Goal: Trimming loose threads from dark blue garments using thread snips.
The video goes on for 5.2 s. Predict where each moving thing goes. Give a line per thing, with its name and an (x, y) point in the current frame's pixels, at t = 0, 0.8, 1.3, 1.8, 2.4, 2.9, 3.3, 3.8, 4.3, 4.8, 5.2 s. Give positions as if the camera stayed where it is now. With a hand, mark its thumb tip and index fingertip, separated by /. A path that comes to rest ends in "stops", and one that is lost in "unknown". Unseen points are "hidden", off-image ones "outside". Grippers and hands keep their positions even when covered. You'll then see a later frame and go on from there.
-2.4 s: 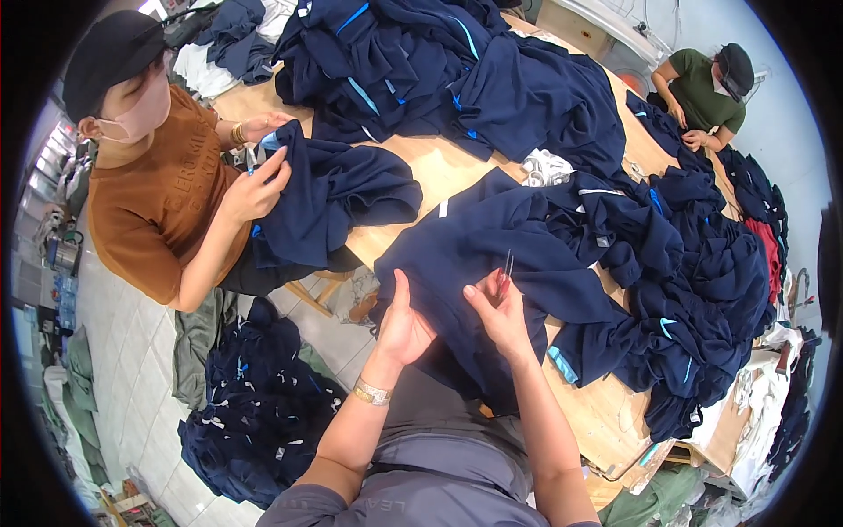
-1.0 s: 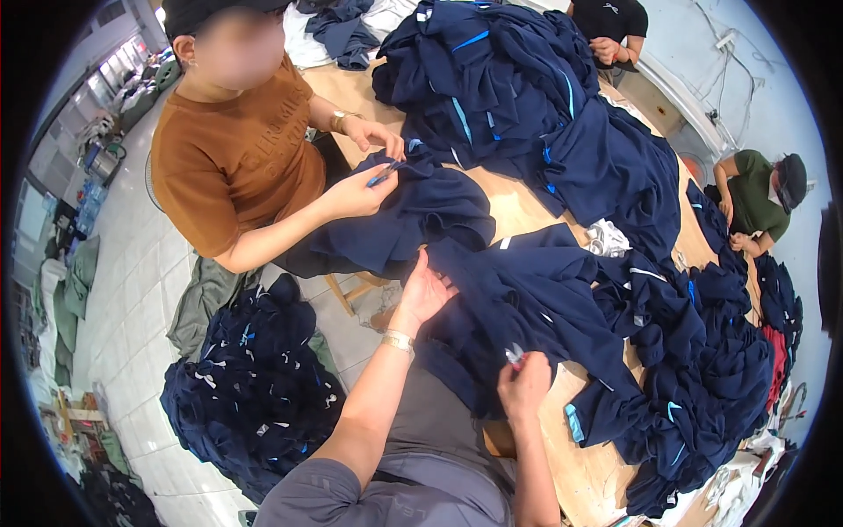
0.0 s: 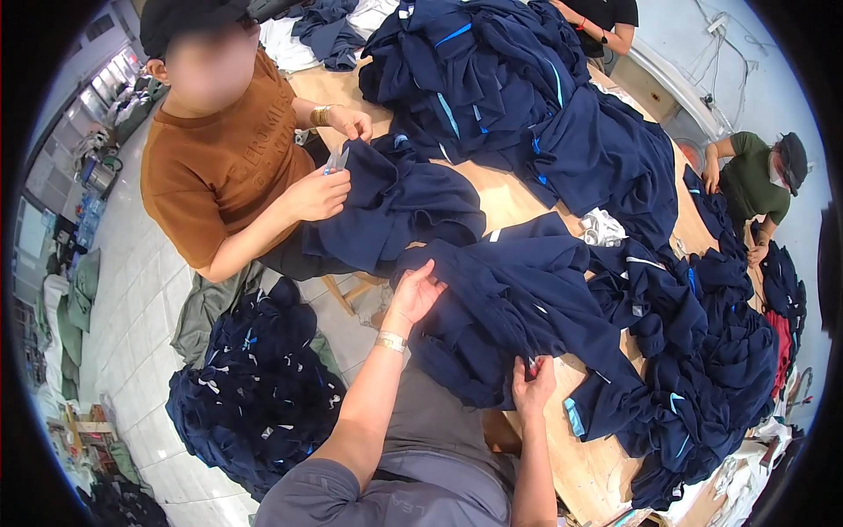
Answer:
navy blue drawstring pants: (501, 303) (507, 301) (507, 301) (505, 301) (505, 301) (504, 300) (504, 303) (515, 293) (528, 294) (528, 298) (510, 302)
red thread snips: (532, 365) (532, 363) (531, 364) (530, 364) (529, 366) (529, 365) (530, 366) (529, 309) (642, 349) (618, 368) (581, 386)
left hand: (429, 261)/(436, 255) (462, 267)/(449, 248) (459, 269)/(441, 245) (455, 266)/(445, 255) (419, 251)/(435, 248) (397, 250)/(435, 244) (382, 256)/(445, 249) (404, 259)/(465, 253) (404, 212)/(395, 254) (434, 244)/(417, 276) (427, 320)/(422, 318)
right hand: (520, 360)/(534, 368) (520, 359)/(534, 367) (519, 361)/(533, 367) (518, 360)/(532, 368) (518, 360)/(532, 368) (517, 359)/(531, 367) (514, 359)/(533, 367) (513, 319)/(535, 306) (621, 359)/(639, 356) (602, 375)/(620, 369) (559, 384)/(581, 388)

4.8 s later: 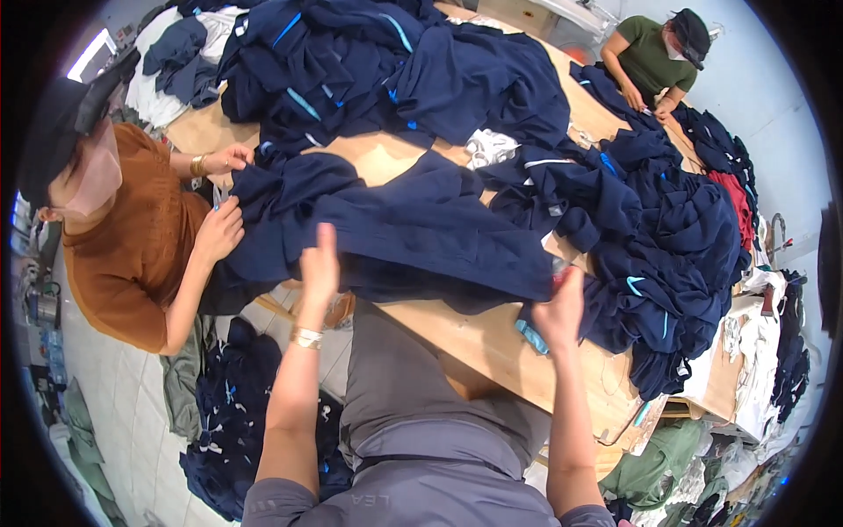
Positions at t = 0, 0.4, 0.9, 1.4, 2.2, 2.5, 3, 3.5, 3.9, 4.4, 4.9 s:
navy blue drawstring pants: (435, 240) (426, 251) (443, 239) (472, 167) (530, 164) (509, 161) (487, 218) (453, 262) (453, 265) (447, 265) (541, 96)
red thread snips: (558, 274) (532, 305) (557, 274) (669, 148) (657, 35) (708, 117) (683, 197) (601, 311) (579, 334) (596, 332) (777, 124)
left hand: (329, 226)/(329, 262) (346, 299)/(345, 299) (419, 261)/(420, 244) (327, 97)/(325, 84) (466, 90)/(482, 47) (325, 39)/(343, 11) (322, 140)/(346, 109) (327, 272)/(333, 246) (369, 297)/(350, 268) (367, 295)/(336, 281) outside
right hand: (545, 286)/(561, 274) (509, 311)/(532, 307) (541, 278)/(559, 270) (654, 173)/(664, 161) (655, 72)/(671, 47) (695, 145)/(711, 128) (653, 219)/(676, 210) (585, 325)/(598, 319) (561, 339)/(580, 332) (572, 333)/(593, 328) (751, 131)/(754, 120)

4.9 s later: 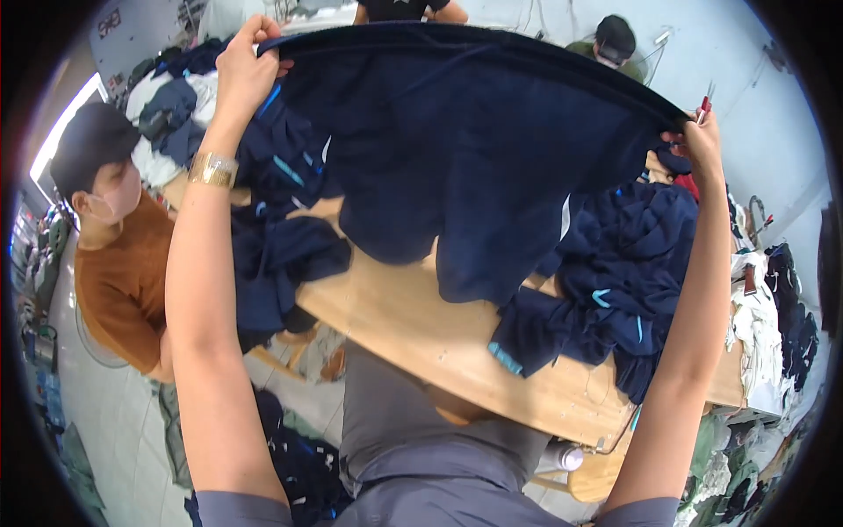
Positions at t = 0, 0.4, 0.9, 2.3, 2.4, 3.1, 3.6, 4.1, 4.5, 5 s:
navy blue drawstring pants: (474, 145) (459, 215) (444, 338) (421, 328) (423, 326) (427, 319) (427, 330) (427, 330) (427, 330) (452, 337)
red thread snips: (706, 103) (695, 177) (568, 305) (431, 276) (451, 277) (453, 340) (482, 332) (480, 337) (574, 337) (581, 330)
left hand: (271, 46)/(278, 34) (224, 126)/(237, 121) (422, 314)/(417, 291) (401, 343)/(388, 333) (396, 341)/(380, 330) (415, 358)/(385, 334) (395, 383)/(369, 363) (377, 371)/(380, 375) (375, 371)/(361, 363) (382, 320)/(382, 310)
right hand: (682, 121)/(683, 109) (691, 225)/(679, 175) (542, 324)/(564, 321) (400, 289)/(423, 296) (419, 288)/(444, 297) (416, 350)/(443, 360) (447, 326)/(465, 343) (450, 333)/(465, 350) (547, 325)/(552, 344) (573, 346)/(580, 339)

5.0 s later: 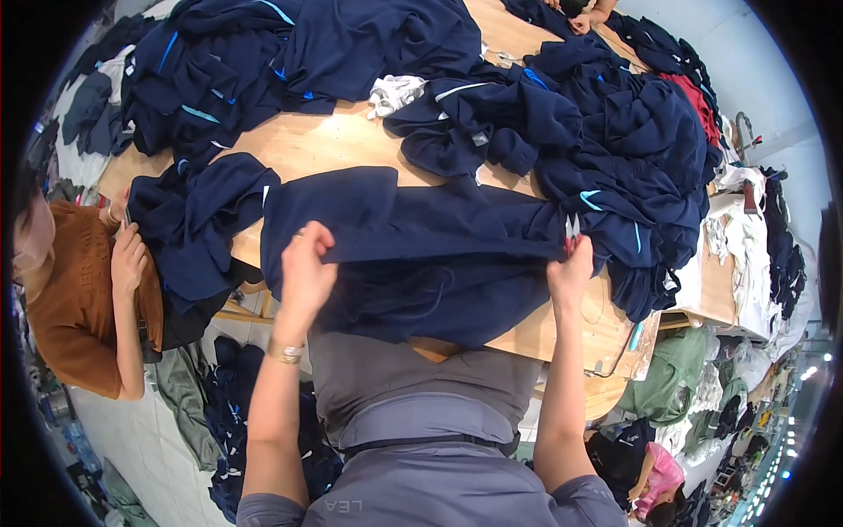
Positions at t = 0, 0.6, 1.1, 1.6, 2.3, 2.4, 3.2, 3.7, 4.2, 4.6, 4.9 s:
navy blue drawstring pants: (415, 261) (402, 262) (402, 263) (424, 261) (420, 252) (415, 246) (415, 251) (429, 242) (405, 241) stops
red thread snips: (570, 237) (560, 311) (547, 316) (546, 323) (555, 228) (580, 205) (519, 313) (552, 274) (520, 294) (482, 289) (475, 285)
left hand: (330, 254)/(326, 244) (257, 277)/(258, 269) (277, 280)/(278, 272) (314, 294)/(292, 277) (488, 287)/(487, 257) (481, 263)/(480, 255) (476, 275)/(467, 276) (449, 261)/(462, 283) (434, 261)/(452, 257) (428, 261)/(447, 257) (425, 261)/(446, 258)
right hand: (562, 257)/(570, 248) (553, 328)/(563, 315) (539, 332)/(549, 320) (523, 324)/(543, 325) (521, 251)/(541, 245) (549, 206)/(560, 216) (503, 313)/(519, 307) (521, 277)/(535, 283) (480, 292)/(501, 293) (467, 300)/(490, 305) (462, 294)/(484, 300)

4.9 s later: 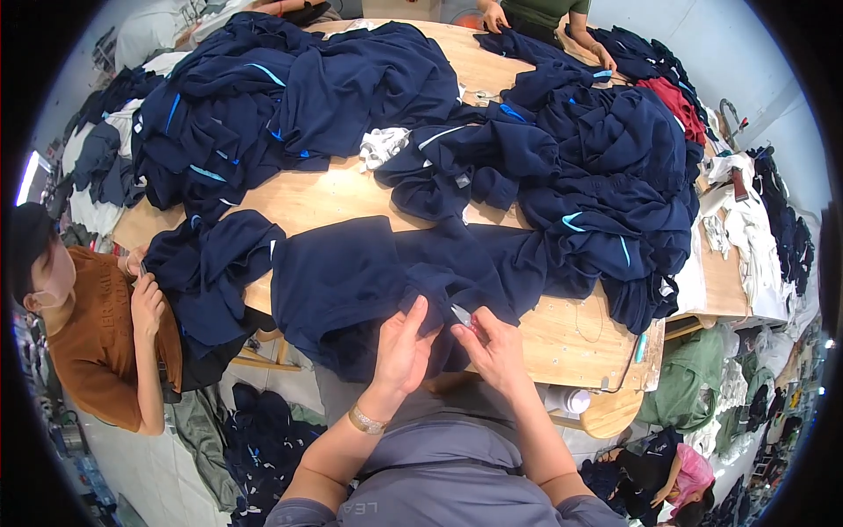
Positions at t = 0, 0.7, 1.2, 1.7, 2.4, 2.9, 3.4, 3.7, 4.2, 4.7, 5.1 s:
navy blue drawstring pants: (395, 283) (390, 283) (389, 289) (393, 285) (397, 285) (397, 285) (396, 283) (397, 282) (379, 288) stops
red thread snips: (465, 318) (522, 296) (458, 298) (449, 320) (493, 280) (503, 290) (500, 292) (457, 293) (435, 276) (417, 262) (417, 265)
left hand: (415, 300)/(435, 295) (413, 303)/(415, 282) (433, 319)/(416, 284) (431, 330)/(420, 275) (423, 315)/(423, 278) (409, 300)/(420, 279) (430, 312)/(415, 271) (419, 293)/(403, 267) (384, 276)/(369, 256) (379, 284)/(353, 259) (375, 283)/(355, 257)
right hand: (453, 328)/(476, 331) (495, 297)/(510, 315) (453, 310)/(464, 311) (447, 332)/(469, 327) (486, 288)/(485, 295) (478, 296)/(485, 297) (483, 288)/(489, 287) (430, 304)/(440, 301) unknown

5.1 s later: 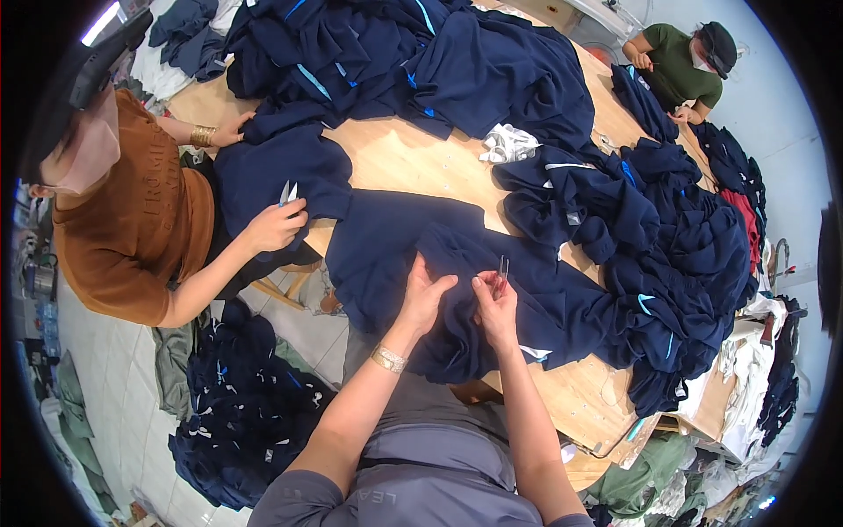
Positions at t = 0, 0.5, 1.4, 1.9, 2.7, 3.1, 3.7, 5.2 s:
navy blue drawstring pants: (452, 279) (454, 279) (455, 279) (455, 281) (461, 284) (466, 291) (487, 301) (493, 300)
red thread snips: (501, 277) (499, 277) (501, 277) (505, 277) (630, 435) (581, 352) (562, 374) (539, 355)
left hand: (456, 276)/(444, 241) (441, 249)/(438, 237) (464, 273)/(448, 239) (467, 288)/(450, 238) (462, 289)/(445, 235) (467, 287)/(484, 261) (512, 333)/(521, 332) (495, 328)/(537, 340)
right hand: (475, 278)/(476, 281) (475, 279)/(476, 282) (476, 279)/(477, 282) (480, 278)/(478, 279) (618, 438)/(618, 443) (557, 354)/(566, 337) (537, 369)/(543, 364) (531, 360)/(547, 366)

